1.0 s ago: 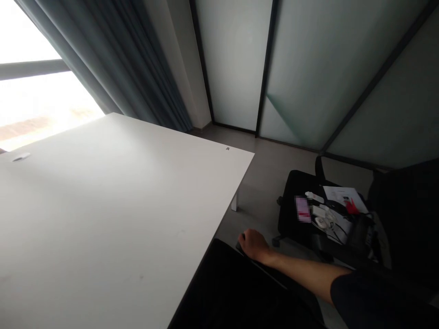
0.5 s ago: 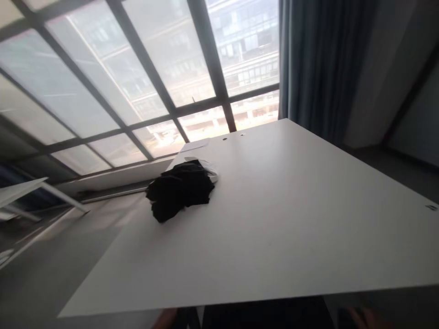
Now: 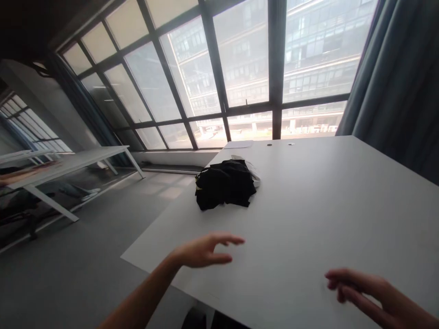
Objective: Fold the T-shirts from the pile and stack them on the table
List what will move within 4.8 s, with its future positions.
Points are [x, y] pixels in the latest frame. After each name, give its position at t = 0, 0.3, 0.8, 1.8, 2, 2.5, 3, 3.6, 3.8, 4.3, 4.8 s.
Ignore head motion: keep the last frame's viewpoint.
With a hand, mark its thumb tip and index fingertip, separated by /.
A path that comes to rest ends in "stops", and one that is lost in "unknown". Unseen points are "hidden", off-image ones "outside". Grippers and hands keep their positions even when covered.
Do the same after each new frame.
black T-shirt with yellow and white print: [224, 187] [222, 185] [221, 178] [225, 179] [238, 184] [264, 207] [297, 200] [297, 203] [296, 203] [301, 204] [297, 212]
left hand: [231, 260]/[243, 242] [234, 193]/[231, 176] [230, 180]/[229, 174] [243, 183]/[246, 181] [269, 200]/[273, 195] [270, 195]/[276, 191] [274, 206]/[276, 193] [275, 211]/[279, 203] [267, 201]/[274, 198] [275, 211]/[279, 199] [256, 190]/[259, 187]

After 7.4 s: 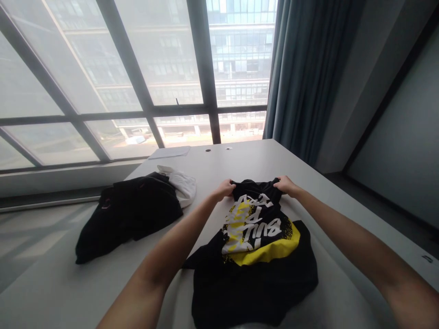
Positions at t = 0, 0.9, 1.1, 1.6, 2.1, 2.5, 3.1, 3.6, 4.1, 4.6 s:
black T-shirt with yellow and white print: [256, 245] [253, 194] [253, 190] [267, 232] [260, 224] [263, 234] [273, 244] [266, 238] [255, 208] [254, 205]
left hand: [237, 186]/[236, 187] [226, 226]/[235, 205] [227, 213]/[230, 214] [241, 255]/[241, 258] [243, 268]/[255, 254] [223, 238]/[227, 227] [220, 247]/[229, 224] [219, 257]/[226, 250] [236, 229]/[239, 212] [254, 236]/[257, 237]
right hand: [269, 184]/[271, 184] [276, 199]/[273, 199] [280, 216]/[276, 214] [241, 191]/[243, 185] unknown

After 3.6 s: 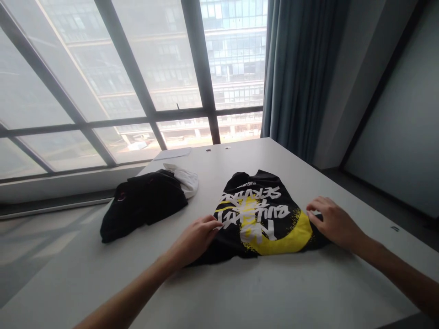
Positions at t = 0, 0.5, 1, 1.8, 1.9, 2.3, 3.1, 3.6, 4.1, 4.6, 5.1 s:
black T-shirt with yellow and white print: [257, 218] [249, 197] [248, 193] [252, 223] [251, 221] [249, 213] [249, 219] [249, 215] [248, 210] [250, 204] [249, 206]
left hand: [218, 232]/[224, 228] [233, 214]/[236, 201] [248, 218]/[251, 219] [250, 227]/[256, 227] [252, 227]/[257, 222] [243, 218]/[247, 207] [251, 231]/[258, 225] [236, 286]/[250, 262] [229, 231]/[234, 230] [228, 212]/[227, 213] [223, 231]/[226, 227]
right hand: [309, 215]/[309, 215] [273, 199]/[269, 193] [269, 195]/[267, 199] [306, 203]/[301, 204] [304, 207]/[300, 207] [291, 218]/[286, 215] [285, 219]/[282, 220] [295, 274]/[289, 264] [282, 225]/[278, 228] [281, 211]/[287, 218] [277, 225]/[281, 226]

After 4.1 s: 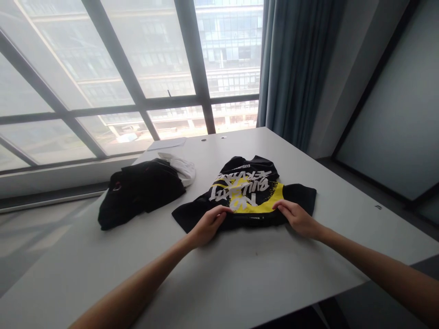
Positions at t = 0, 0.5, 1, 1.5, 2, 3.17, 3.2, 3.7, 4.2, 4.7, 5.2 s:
black T-shirt with yellow and white print: [246, 195] [247, 189] [247, 191] [249, 200] [251, 196] [244, 203] [244, 204] [235, 151] [280, 194] [277, 203] [276, 206]
left hand: [227, 214]/[232, 214] [226, 196]/[225, 198] [222, 214]/[224, 211] [215, 240]/[211, 243] [218, 187]/[220, 189] [207, 228]/[217, 215] [207, 225]/[216, 213] [223, 144]/[234, 134] [298, 206]/[307, 199] [245, 200]/[247, 190] [227, 193]/[233, 186]
right hand: [277, 207]/[273, 210] [276, 194]/[282, 201] [273, 206]/[276, 208] [277, 241]/[278, 237] [251, 236]/[252, 230] [197, 200]/[191, 203] [198, 195]/[192, 198] [249, 74]/[247, 80] unknown

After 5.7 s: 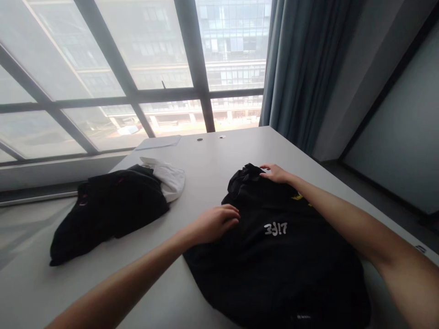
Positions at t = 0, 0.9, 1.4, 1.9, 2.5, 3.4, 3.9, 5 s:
black T-shirt with yellow and white print: [274, 242] [278, 232] [273, 235] [266, 218] [255, 228] [261, 236] [257, 239] [263, 254]
left hand: [235, 219]/[240, 213] [245, 174]/[251, 167] [229, 191]/[232, 194] [230, 140]/[231, 135] [221, 214]/[225, 200] [177, 261]/[188, 243] [163, 263]/[161, 258] outside
right hand: [261, 174]/[260, 168] [281, 161]/[272, 157] [263, 185]/[251, 180] [276, 139]/[277, 133] [304, 204]/[296, 190] [373, 243]/[356, 235] unknown

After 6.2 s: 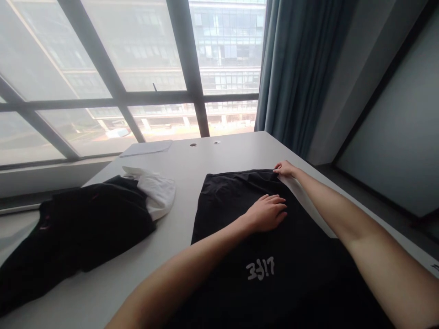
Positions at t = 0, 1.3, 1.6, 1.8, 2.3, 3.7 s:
black T-shirt with yellow and white print: [259, 256] [256, 253] [254, 251] [253, 244] [252, 244] [250, 238]
left hand: [287, 214]/[289, 209] [211, 177]/[206, 178] [210, 174]/[210, 172] [207, 168]/[205, 162] [204, 166]/[199, 159] [237, 194]/[235, 183]

